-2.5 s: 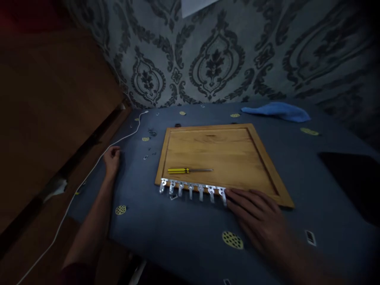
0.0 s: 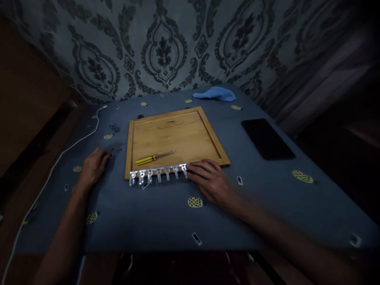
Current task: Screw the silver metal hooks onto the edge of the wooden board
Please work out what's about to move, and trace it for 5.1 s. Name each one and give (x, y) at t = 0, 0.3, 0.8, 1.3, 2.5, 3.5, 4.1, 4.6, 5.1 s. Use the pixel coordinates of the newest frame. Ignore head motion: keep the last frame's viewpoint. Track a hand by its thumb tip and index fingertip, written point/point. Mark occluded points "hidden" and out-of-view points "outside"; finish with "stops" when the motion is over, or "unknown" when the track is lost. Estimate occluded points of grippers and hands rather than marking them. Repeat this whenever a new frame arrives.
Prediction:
left hand: (109, 154)/(109, 156) (119, 152)/(119, 153) (125, 155)/(125, 158) (128, 153)/(129, 156) (163, 155)/(163, 157) (183, 161)/(183, 165) stops

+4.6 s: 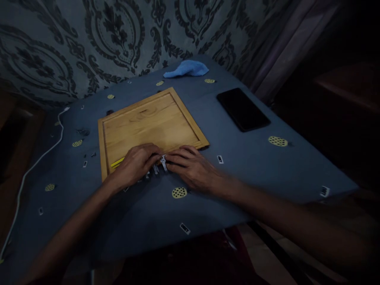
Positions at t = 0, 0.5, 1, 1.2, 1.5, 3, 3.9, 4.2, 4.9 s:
yellow-handled screwdriver: (119, 162) (119, 162) (119, 162) (119, 162) (119, 162) (119, 162) (119, 162) (119, 162) (125, 155)
left hand: (160, 155)/(162, 158) (162, 155)/(162, 157) (130, 152)/(130, 151) (144, 154)/(147, 152) (165, 169)/(161, 159) (168, 170)/(162, 158) (167, 170)/(162, 158) (159, 164)/(152, 152) (125, 156)/(123, 156)

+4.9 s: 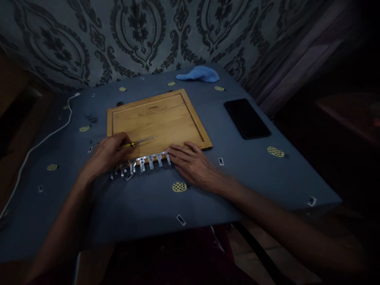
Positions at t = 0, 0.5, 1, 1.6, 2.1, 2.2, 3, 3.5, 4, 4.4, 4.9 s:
yellow-handled screwdriver: (133, 144) (145, 134) (157, 134) (160, 135) (160, 135) (161, 132) (154, 132) (147, 132) (145, 133) (144, 127) (141, 126)
left hand: (132, 146)/(129, 146) (148, 131)/(137, 118) (154, 131)/(160, 120) (157, 134)/(166, 126) (165, 136)/(165, 124) (167, 134)/(166, 121) (163, 135)/(165, 119) (162, 136)/(167, 119) (163, 135)/(167, 120) (167, 136)/(173, 121) (167, 135)/(170, 119)

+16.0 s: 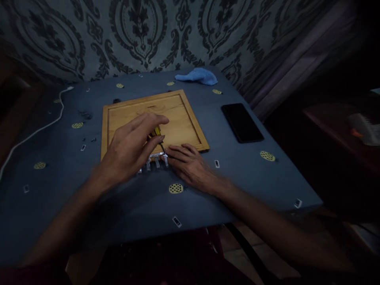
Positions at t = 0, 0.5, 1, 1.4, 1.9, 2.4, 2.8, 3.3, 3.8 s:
yellow-handled screwdriver: (158, 135) (159, 137) (160, 136) (162, 135) (167, 132) (170, 139) (164, 137) (168, 141) (162, 140)
small dark screw: (164, 154) (164, 155) (166, 155) (167, 155) (169, 156) (170, 156) (171, 156) stops
left hand: (161, 135)/(168, 123) (160, 139)/(173, 126) (168, 140)/(176, 126) (169, 137)/(173, 115) (180, 127)/(178, 127) (197, 120)/(185, 132) (179, 108)/(175, 115) (195, 110)/(182, 127) (179, 99)/(171, 119)

